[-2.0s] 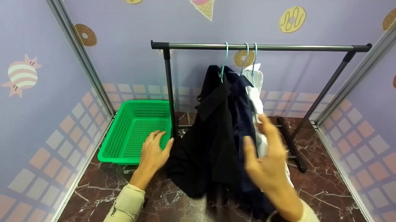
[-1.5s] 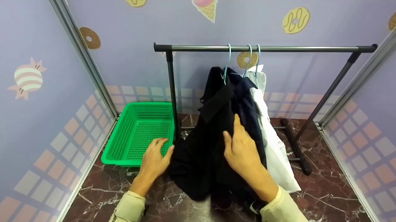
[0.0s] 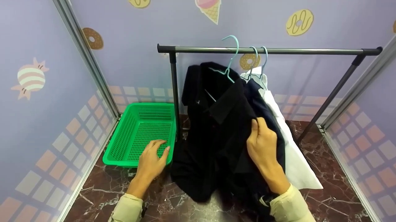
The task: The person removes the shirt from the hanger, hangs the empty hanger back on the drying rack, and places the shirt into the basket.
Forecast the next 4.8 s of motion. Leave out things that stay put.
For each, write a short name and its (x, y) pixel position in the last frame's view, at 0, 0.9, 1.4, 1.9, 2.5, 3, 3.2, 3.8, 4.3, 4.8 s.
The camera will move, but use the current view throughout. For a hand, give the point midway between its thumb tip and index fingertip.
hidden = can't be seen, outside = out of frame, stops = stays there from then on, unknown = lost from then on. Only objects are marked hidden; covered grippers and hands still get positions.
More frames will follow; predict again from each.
black collared shirt: (215, 137) (218, 153) (222, 158) (220, 162) (211, 164) (211, 164) (210, 164) (208, 167) (208, 164) (208, 162)
light blue wire hanger: (226, 75) (220, 105) (225, 113) (219, 118) (201, 122) (201, 123) (200, 123) (200, 123) (200, 124) (197, 125)
left hand: (167, 142) (166, 136) (171, 133) (170, 127) (195, 111) (200, 115) (198, 115) (198, 114) (199, 116) (194, 118)
right hand: (251, 120) (257, 141) (268, 145) (264, 145) (247, 144) (246, 141) (246, 138) (218, 125) (215, 126) (224, 129)

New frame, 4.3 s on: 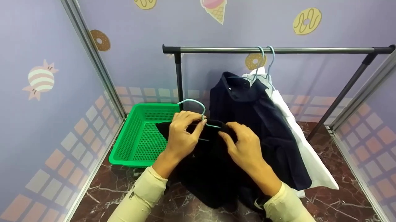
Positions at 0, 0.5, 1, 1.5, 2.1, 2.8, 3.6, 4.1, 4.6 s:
light blue wire hanger: (205, 125) (202, 125) (200, 124) (198, 122) (197, 122) (192, 118) (188, 121) (185, 120) (182, 120)
left hand: (204, 117) (200, 118) (198, 117) (195, 115) (194, 115) (189, 113) (185, 111) (180, 110) (177, 107)
right hand: (220, 127) (230, 129) (236, 130) (242, 129) (244, 128) (251, 128) (253, 128) (252, 131) (252, 131)

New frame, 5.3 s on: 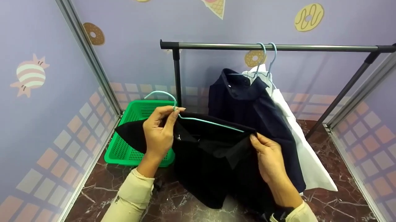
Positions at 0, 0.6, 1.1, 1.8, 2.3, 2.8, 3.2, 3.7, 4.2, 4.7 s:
black collared shirt: (213, 162) (213, 161) (214, 161) (213, 163) (211, 165) (207, 168) (205, 169) (203, 167) stops
light blue wire hanger: (182, 119) (178, 118) (184, 118) (184, 121) (183, 124) (190, 128) (191, 129) (195, 127) (202, 127) (208, 129)
left hand: (177, 108) (171, 106) (175, 107) (177, 109) (176, 111) (186, 116) (189, 117) (193, 118) (197, 119) (197, 121)
right hand: (247, 131) (250, 132) (249, 133) (250, 129) (245, 131) (233, 140) (227, 142) (229, 143) (236, 144) (245, 146)

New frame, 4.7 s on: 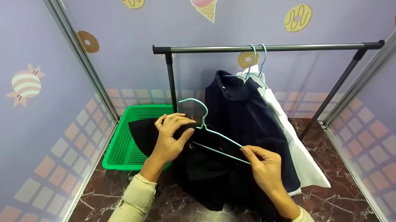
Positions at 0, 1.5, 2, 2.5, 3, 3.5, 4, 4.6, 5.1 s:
black collared shirt: (198, 166) (197, 160) (193, 159) (193, 162) (194, 164) (196, 168) (190, 167) stops
light blue wire hanger: (203, 131) (230, 122) (232, 103) (226, 80) (220, 82) (216, 84) stops
left hand: (192, 123) (158, 114) (161, 117) (165, 120) (173, 123) (193, 134) (206, 158) (204, 162) (199, 160)
right hand: (240, 146) (262, 143) (256, 133) (241, 113) (237, 111) (235, 113) (234, 115) stops

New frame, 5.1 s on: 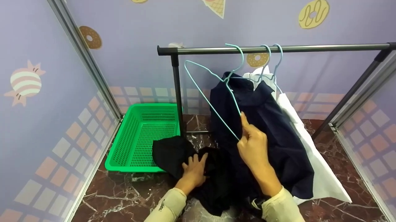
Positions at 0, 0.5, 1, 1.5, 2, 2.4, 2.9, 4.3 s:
black collared shirt: (197, 171) (197, 170) (197, 161) (180, 142) (150, 131) (133, 129) (142, 141) (145, 146)
light blue wire hanger: (223, 83) (228, 83) (231, 84) stops
left hand: (204, 162) (202, 160) (194, 149) (162, 133) (125, 123) (110, 119) (142, 134) (160, 142)
right hand: (241, 119) (246, 118) (249, 117) (252, 123) (259, 133) (262, 139) (256, 143) (265, 141)

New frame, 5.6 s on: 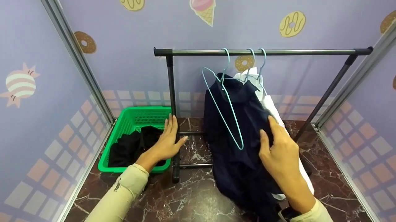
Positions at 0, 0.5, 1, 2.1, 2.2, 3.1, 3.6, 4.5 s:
navy blue shirt: (244, 142) (242, 141) (241, 141) (243, 139) (244, 142) (246, 153) (247, 153) (243, 156)
light blue wire hanger: (245, 81) (244, 80) (243, 80) (254, 79) (253, 83) (240, 101) (239, 99) (237, 101)
left hand: (180, 123) (181, 121) (180, 124) (186, 132) (188, 131) (219, 101) (238, 94) (237, 99)
right hand: (263, 121) (263, 120) (268, 123) (280, 134) (280, 138) (278, 148) (277, 147) (252, 120)

